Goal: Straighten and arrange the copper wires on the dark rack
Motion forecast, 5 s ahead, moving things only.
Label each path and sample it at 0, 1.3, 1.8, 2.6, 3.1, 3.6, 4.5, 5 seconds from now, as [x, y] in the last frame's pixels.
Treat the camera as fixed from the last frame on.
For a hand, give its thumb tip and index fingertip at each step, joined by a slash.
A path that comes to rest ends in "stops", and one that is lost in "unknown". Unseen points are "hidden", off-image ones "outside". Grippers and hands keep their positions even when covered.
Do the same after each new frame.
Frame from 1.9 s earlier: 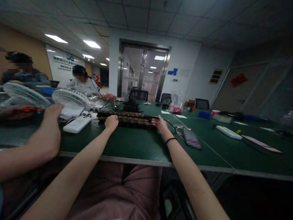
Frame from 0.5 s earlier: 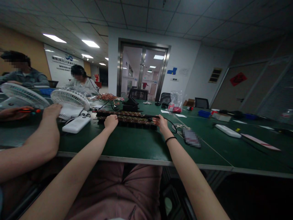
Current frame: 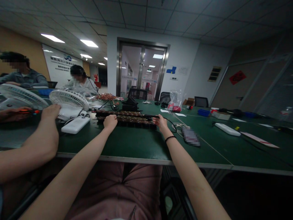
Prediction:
left hand: [115, 121]/[117, 122] [115, 118]/[115, 118] [109, 116]/[100, 115] [109, 116]/[97, 115] [112, 118]/[100, 114] [114, 118]/[102, 115] [125, 120]/[120, 112] [122, 118]/[120, 115]

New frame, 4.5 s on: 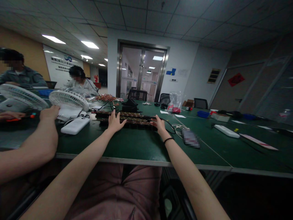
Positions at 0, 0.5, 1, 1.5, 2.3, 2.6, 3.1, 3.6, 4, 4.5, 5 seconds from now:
left hand: [125, 120]/[119, 113] [122, 118]/[120, 115] [115, 118]/[117, 115] [115, 120]/[118, 116] [116, 118]/[117, 116] [115, 117]/[117, 114] stops

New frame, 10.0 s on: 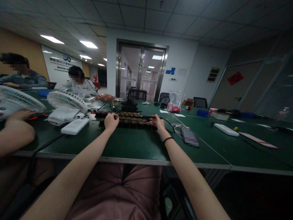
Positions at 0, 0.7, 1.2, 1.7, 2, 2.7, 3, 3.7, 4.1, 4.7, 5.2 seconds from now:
left hand: [117, 118]/[117, 118] [118, 118]/[118, 118] [116, 119]/[118, 119] [116, 121]/[118, 120] [119, 119]/[118, 120] [119, 120]/[117, 123] [119, 120]/[117, 123] [119, 120]/[118, 123] [119, 120]/[118, 123] [123, 120]/[119, 123] [124, 122]/[120, 124]

